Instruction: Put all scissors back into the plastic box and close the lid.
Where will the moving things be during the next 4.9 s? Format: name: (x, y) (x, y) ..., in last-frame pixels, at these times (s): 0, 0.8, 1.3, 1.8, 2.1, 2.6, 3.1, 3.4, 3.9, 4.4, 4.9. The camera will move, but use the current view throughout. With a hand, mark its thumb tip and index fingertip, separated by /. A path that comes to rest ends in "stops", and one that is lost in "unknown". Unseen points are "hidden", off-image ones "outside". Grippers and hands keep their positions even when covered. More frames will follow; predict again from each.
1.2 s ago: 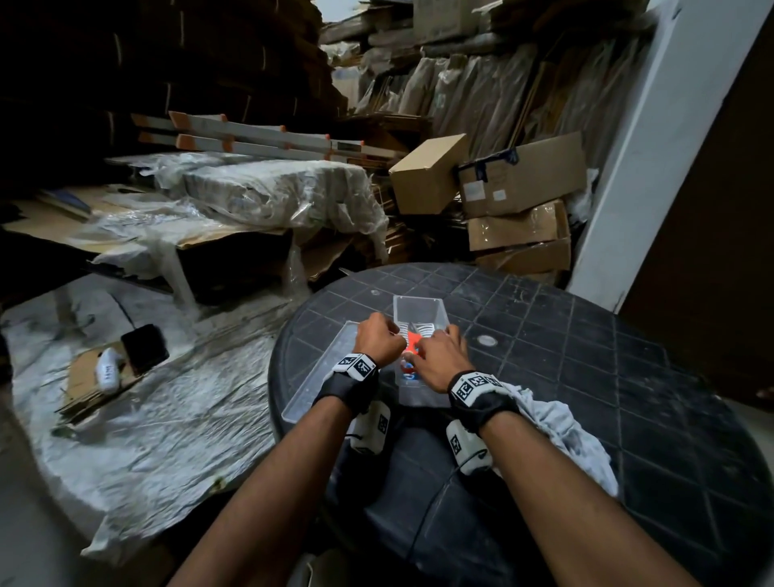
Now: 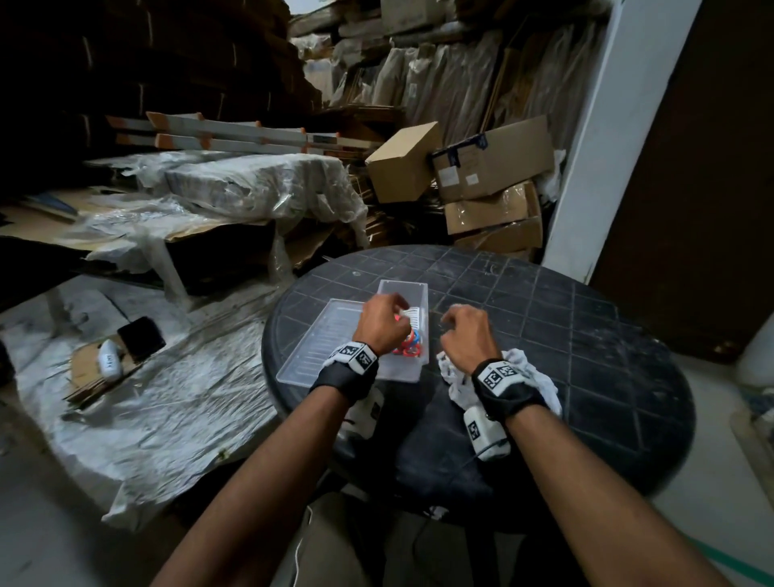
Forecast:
clear plastic lid: (321, 343) (321, 343) (321, 343) (321, 343) (321, 343) (343, 343) (351, 336) (359, 316) (379, 301) (395, 288) (402, 307)
crumpled white cloth: (508, 378) (543, 375) (564, 357) (554, 350) stops
orange-handled scissors: (406, 332) (401, 327) (401, 327) (401, 327) (392, 331) (389, 329) (399, 326) stops
left hand: (403, 319)/(406, 310) (542, 375)/(540, 347) (557, 352)/(553, 325) (472, 317)/(471, 311) (363, 325)/(369, 318) (327, 354)/(316, 342) (332, 332)/(327, 335) (359, 294)/(353, 298) (363, 311)/(355, 317) (372, 303)/(375, 293) (384, 322)/(375, 308)
right hand: (450, 338)/(441, 332) (563, 380)/(559, 365) (580, 354)/(579, 346) (482, 317)/(485, 310) (394, 353)/(401, 338) (376, 367)/(378, 350) (390, 361)/(387, 345) (348, 352)/(366, 313) (419, 315)/(423, 311) (434, 301)/(430, 308) (432, 325)/(427, 328)

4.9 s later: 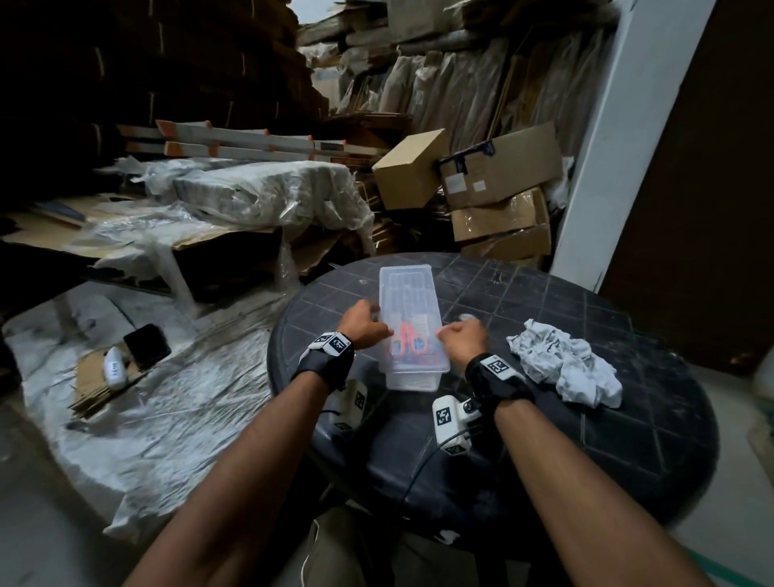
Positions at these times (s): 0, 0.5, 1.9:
clear plastic lid: (410, 317) (414, 329) (410, 335)
left hand: (392, 333)/(382, 318) (389, 337)/(383, 323) (405, 310)/(391, 292)
right hand: (441, 336)/(436, 339) (443, 342)/(442, 333) (426, 313)/(428, 299)

